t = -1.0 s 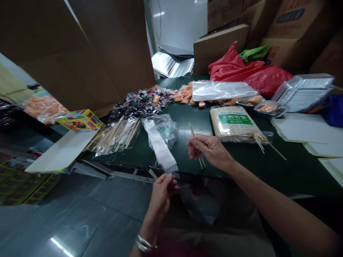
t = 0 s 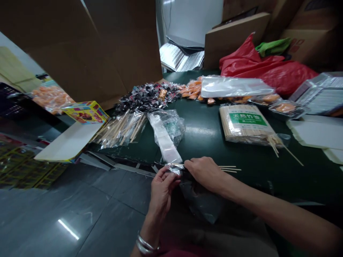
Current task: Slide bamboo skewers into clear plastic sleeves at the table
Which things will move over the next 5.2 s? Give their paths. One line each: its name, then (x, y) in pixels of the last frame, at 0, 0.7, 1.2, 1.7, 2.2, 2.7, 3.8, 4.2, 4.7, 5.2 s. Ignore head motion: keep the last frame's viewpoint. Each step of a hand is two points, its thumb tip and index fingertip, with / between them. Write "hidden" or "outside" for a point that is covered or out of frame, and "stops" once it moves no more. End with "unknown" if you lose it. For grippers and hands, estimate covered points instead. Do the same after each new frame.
small bunch of bamboo skewers: (206, 168) (212, 154) (207, 165) (213, 185) (202, 170) (215, 161) (213, 187) (212, 184) (194, 177) (194, 177)
clear plastic sleeve: (173, 170) (175, 169) (173, 170) (172, 173) (177, 172) (179, 174) (183, 170) (183, 169) (182, 173) (181, 169)
left hand: (177, 173)/(170, 167) (179, 171)/(176, 170) (178, 170)/(175, 167) (177, 171)/(177, 172) (186, 177)/(185, 179) (184, 181)/(180, 176) (187, 179)/(182, 171) (185, 180)/(182, 171) (196, 182)/(191, 172) (190, 169)/(189, 173)
right hand: (191, 173)/(190, 170) (197, 156)/(198, 163) (194, 172)/(192, 172) (192, 180)/(188, 178) (187, 160)/(184, 159) (197, 156)/(197, 156) (192, 178)/(193, 180) (194, 173)/(194, 174) (188, 169)/(184, 165) (199, 185)/(192, 175)

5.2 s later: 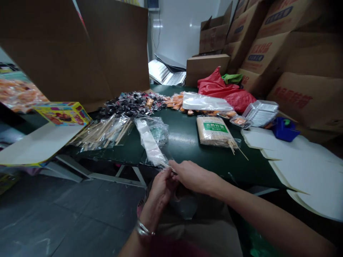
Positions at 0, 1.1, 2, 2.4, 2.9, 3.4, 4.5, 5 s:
small bunch of bamboo skewers: (176, 173) (135, 159) (169, 205) (175, 198) (180, 201) (181, 198) hidden hidden
clear plastic sleeve: (165, 167) (135, 159) (167, 200) (174, 198) (176, 198) (179, 193) hidden hidden
left hand: (173, 167)/(172, 170) (132, 171)/(123, 171) (149, 147)/(147, 148) (164, 156)/(164, 159) (164, 160)/(166, 165) (140, 206)/(139, 208) unknown
right hand: (179, 178)/(174, 172) (161, 156)/(160, 156) (155, 155)/(152, 161) (167, 162)/(160, 169) (171, 169)/(165, 178) (175, 164)/(173, 170) unknown

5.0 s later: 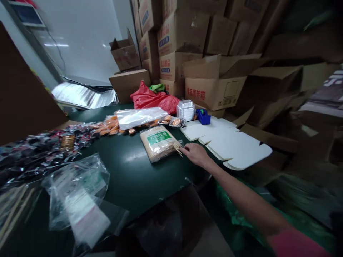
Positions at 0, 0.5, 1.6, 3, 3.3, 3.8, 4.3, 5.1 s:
small bunch of bamboo skewers: (178, 150) (182, 150) (209, 181) (146, 168) (141, 186) (152, 198) (156, 197) hidden
clear plastic sleeve: (111, 216) (111, 216) (111, 216) (111, 216) (113, 232) (105, 246) (104, 245) (109, 243)
right hand: (181, 149)/(186, 153) (184, 150)/(186, 155) (220, 200)/(229, 215) (130, 175)/(134, 181) (118, 203)/(124, 208) (133, 221)/(134, 223) (127, 218)/(127, 221) (109, 221)/(107, 213)

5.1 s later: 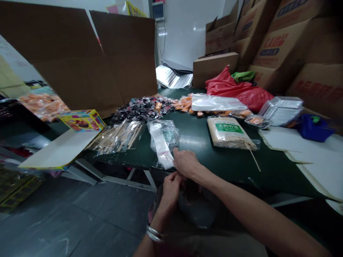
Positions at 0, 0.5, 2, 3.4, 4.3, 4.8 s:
small bunch of bamboo skewers: hidden hidden (204, 209) (209, 202) (136, 176) hidden
clear plastic sleeve: (176, 170) (163, 172) (207, 209) (211, 199) (138, 172) hidden
left hand: (183, 174)/(185, 180) (165, 167)/(169, 170) (197, 187)/(192, 185) (169, 205)/(170, 205) (145, 150)/(143, 150) unknown
right hand: (177, 159)/(176, 155) (171, 173)/(170, 172) (195, 181)/(190, 185) (208, 176)/(203, 179) (196, 173)/(195, 174) (257, 152)/(259, 154)

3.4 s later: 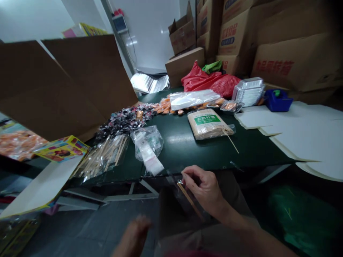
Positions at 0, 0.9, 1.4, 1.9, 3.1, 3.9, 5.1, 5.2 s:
small bunch of bamboo skewers: (190, 200) (120, 194) hidden hidden hidden hidden hidden hidden
clear plastic sleeve: (189, 198) (121, 191) hidden hidden hidden hidden hidden hidden
small bunch of bamboo skewers: hidden hidden hidden (228, 129) (199, 133) (174, 148) (174, 161) (173, 161)
clear plastic sleeve: hidden hidden hidden hidden hidden (148, 156) (144, 174) (146, 172)
left hand: (158, 213)/(161, 212) (125, 165)/(126, 165) unknown
right hand: (186, 175)/(183, 179) (180, 173)/(180, 174) (233, 138)/(236, 139) (230, 134)/(232, 139) (196, 137)/(194, 127) (174, 150)/(178, 157) (166, 163)/(158, 165) (164, 164)/(159, 166)

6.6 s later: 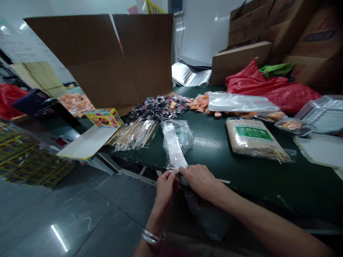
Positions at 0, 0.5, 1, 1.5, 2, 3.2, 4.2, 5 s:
small bunch of bamboo skewers: (199, 176) (197, 177) (194, 183) (206, 181) (199, 182) (200, 249) (202, 224) (203, 209)
clear plastic sleeve: (173, 170) (177, 171) (171, 174) (171, 172) (174, 172) (200, 249) (202, 221) (198, 203)
left hand: (177, 171)/(177, 175) (181, 176)/(181, 179) (177, 177)/(178, 178) (176, 176)/(178, 181) (180, 178)/(182, 178) unknown
right hand: (187, 175)/(183, 175) (190, 172)/(187, 170) (189, 181)/(185, 187) (201, 177)/(195, 180) (194, 180)/(194, 187) outside (208, 219)/(196, 213) (205, 208)/(199, 208)

